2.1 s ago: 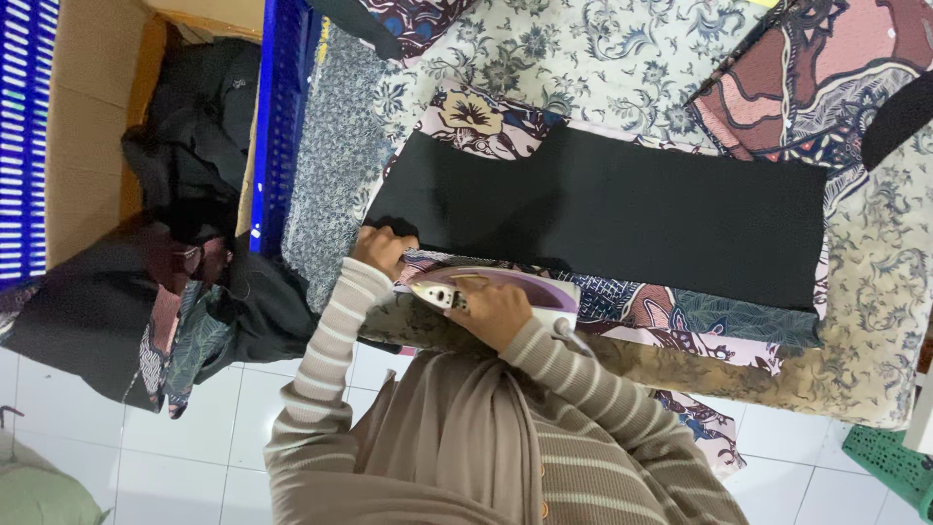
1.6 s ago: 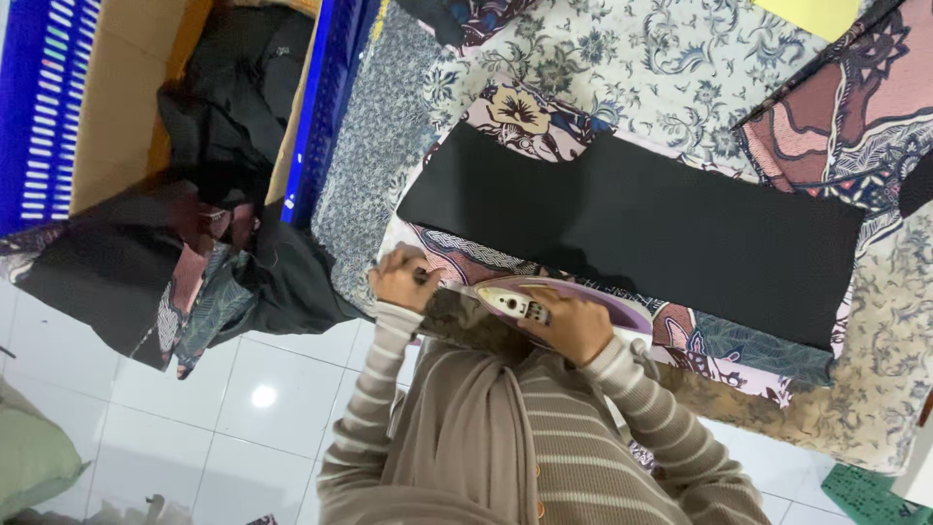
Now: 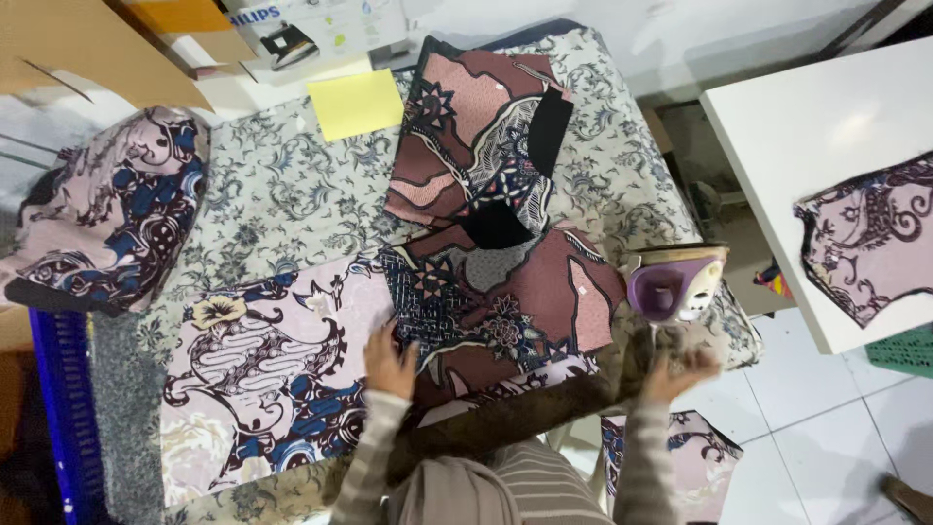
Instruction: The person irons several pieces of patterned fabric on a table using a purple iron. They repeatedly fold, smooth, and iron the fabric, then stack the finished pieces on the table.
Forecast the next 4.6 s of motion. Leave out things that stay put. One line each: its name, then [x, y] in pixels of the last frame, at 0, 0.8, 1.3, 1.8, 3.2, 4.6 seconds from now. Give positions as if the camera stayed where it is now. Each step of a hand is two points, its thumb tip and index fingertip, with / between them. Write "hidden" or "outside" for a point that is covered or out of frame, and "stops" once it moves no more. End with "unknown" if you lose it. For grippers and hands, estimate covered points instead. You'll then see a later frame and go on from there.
maroon patterned fabric piece with black lining: [503, 314] [488, 300] outside [520, 183] [481, 125] hidden
left hand: [425, 347]/[401, 326] [428, 329]/[436, 303] [545, 130]/[541, 42] [428, 156]/[426, 153] [412, 178]/[404, 181] outside
right hand: [653, 340]/[693, 337] [569, 251]/[561, 241] [632, 71]/[623, 66] [653, 71]/[655, 58] [536, 201]/[551, 186] [91, 516]/[85, 498]

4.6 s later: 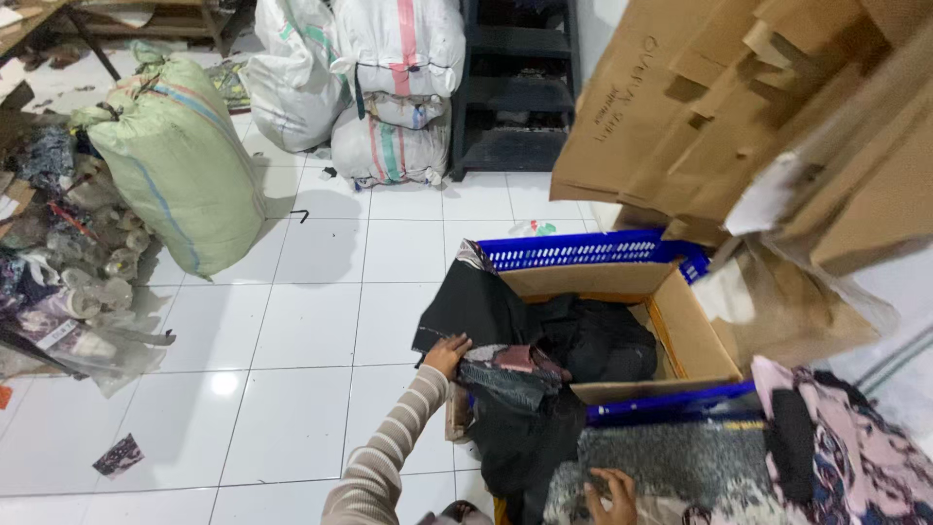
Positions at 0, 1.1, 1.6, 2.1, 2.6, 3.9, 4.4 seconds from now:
maroon patterned fabric piece with black lining: [481, 332] [891, 494] outside outside outside hidden outside
left hand: [461, 355]/[474, 337] outside outside outside outside outside [837, 505]/[864, 521]
right hand: [582, 471]/[591, 458] outside unknown

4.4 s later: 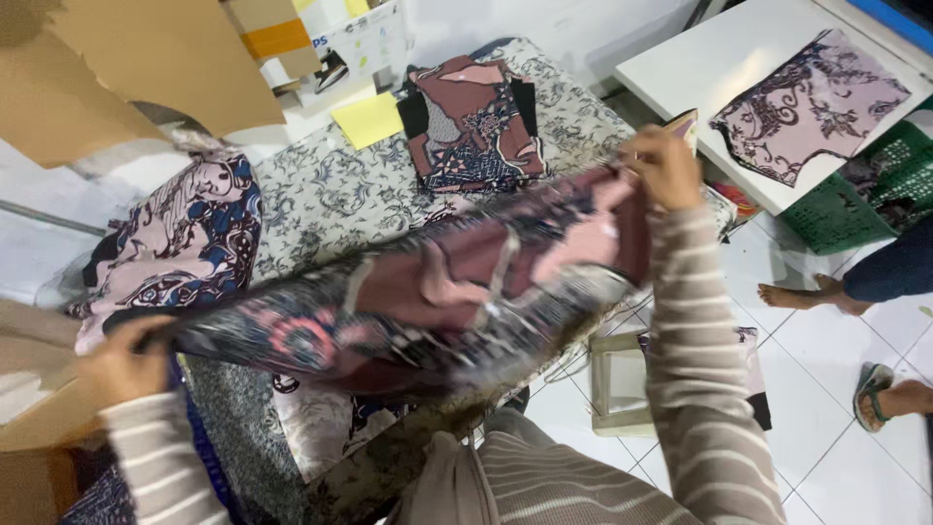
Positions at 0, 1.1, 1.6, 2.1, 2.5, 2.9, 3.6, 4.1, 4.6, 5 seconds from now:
purple and white iron: [681, 131] [681, 131] [681, 131] [681, 131] [681, 131] [681, 131] [654, 199] [640, 245] [609, 234] [587, 251]
maroon patterned fabric piece with black lining: [423, 292] [413, 263] [428, 251] [436, 253] [443, 253] [447, 265] [443, 252] [437, 279] [440, 252] [434, 251]
left hand: [157, 346]/[161, 327] [252, 375]/[246, 382] [368, 322]/[341, 314] [407, 331]/[378, 318] [433, 309]/[400, 292] [579, 289]/[576, 255] [535, 237]/[532, 224] [586, 240]/[586, 232] [481, 294]/[465, 284] [456, 290]/[443, 283]
right hand: [637, 157]/[634, 145] [567, 213]/[570, 215] [567, 222]/[569, 218] [574, 246]/[572, 235] [585, 249]/[590, 250] [641, 214]/[665, 214] [669, 225]/[676, 195] [629, 275]/[632, 246] [616, 267]/[586, 245] [585, 280]/[566, 255]

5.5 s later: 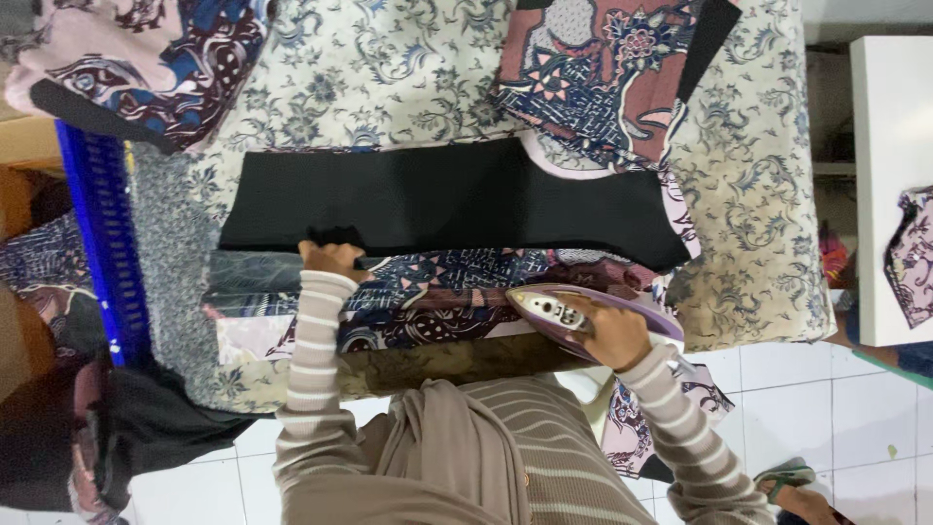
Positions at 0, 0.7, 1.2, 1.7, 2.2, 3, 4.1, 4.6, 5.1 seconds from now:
purple and white iron: [590, 316] [502, 327] [442, 335] [347, 354] [265, 360] [222, 385] [390, 342] [589, 347] [798, 270]
maroon patterned fabric piece with black lining: [445, 233] [450, 235] [453, 237] [437, 253] [432, 245] [430, 249] [430, 249] [432, 252] [444, 254]
left hand: [375, 280]/[362, 257] [233, 305]/[206, 315] [252, 333]/[240, 336] [222, 333]/[224, 333] [191, 345]/[196, 348] [177, 373]/[182, 377] [189, 328]/[195, 332] [279, 280]/[275, 278] [540, 283]/[546, 243]
right hand: [570, 337]/[565, 297] [482, 348]/[473, 300] [427, 357]/[416, 309] [336, 373]/[328, 328] [255, 377]/[243, 331] [196, 390]/[204, 350] [372, 349]/[383, 319] [579, 345]/[598, 305] [780, 294]/[840, 277]

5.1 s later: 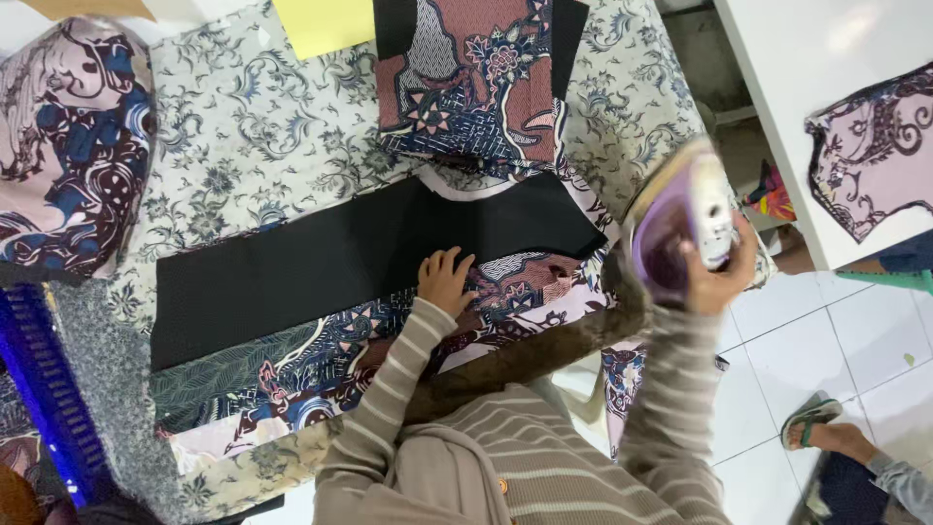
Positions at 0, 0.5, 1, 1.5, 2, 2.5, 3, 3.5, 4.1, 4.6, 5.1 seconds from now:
purple and white iron: [682, 222] [727, 185] [727, 185] [727, 185] [727, 185] [733, 173] [682, 273] [656, 271] [619, 285] [584, 297] [528, 301]
maroon patterned fabric piece with black lining: [379, 292] [406, 286] [404, 275] [402, 272] [404, 265] [402, 263] [397, 254] [399, 250] [404, 256] [398, 252] [392, 245]
left hand: [475, 294]/[469, 255] [567, 283]/[556, 266] [581, 272]/[572, 281] [572, 297]/[549, 283] [578, 294]/[551, 288] [576, 295]/[554, 288] [563, 298]/[539, 289] [548, 304]/[526, 293] [505, 319]/[490, 304] [464, 330]/[445, 309] [433, 328]/[418, 308]
right hand: [680, 246]/[724, 217] [672, 245]/[728, 236] [608, 265]/[607, 275] [614, 280]/[624, 277] [664, 244]/[684, 247] [720, 209]/[747, 187] [636, 294]/[642, 259] [614, 296]/[610, 264] [581, 316]/[576, 282] [550, 323]/[546, 290] [499, 325]/[498, 291]

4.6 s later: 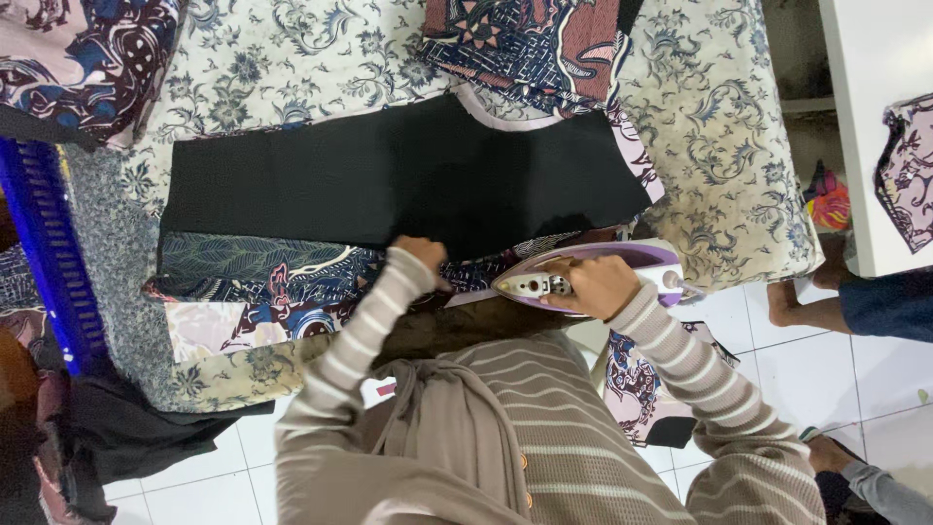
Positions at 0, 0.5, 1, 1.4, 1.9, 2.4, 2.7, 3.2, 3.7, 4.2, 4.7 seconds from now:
purple and white iron: [586, 279] [531, 271] [494, 275] [470, 284] [439, 292] [403, 306] [394, 308] [386, 308] [335, 313] [303, 333] [258, 346]
maroon patterned fabric piece with black lining: [401, 197] [394, 189] [395, 186] [396, 195] [394, 200] [396, 199] [399, 196] [393, 197] [382, 201] [376, 216] [357, 218]
left hand: [455, 290]/[439, 266] [423, 282]/[411, 259] [390, 290]/[377, 270] [390, 294]/[379, 269] [318, 305]/[307, 285] [299, 314]/[296, 290] [291, 317]/[291, 287] [240, 327]/[236, 295] [233, 336]/[220, 302] [229, 342]/[219, 311] [162, 351]/[146, 321]
right hand: [544, 299]/[547, 265] [491, 291]/[497, 257] [457, 300]/[462, 265] [437, 313]/[441, 273] [408, 319]/[414, 281] [373, 331]/[378, 292] [362, 332]/[368, 292] [358, 333]/[365, 292] [305, 337]/[316, 295] [274, 362]/[286, 321] [228, 373]/[238, 328]

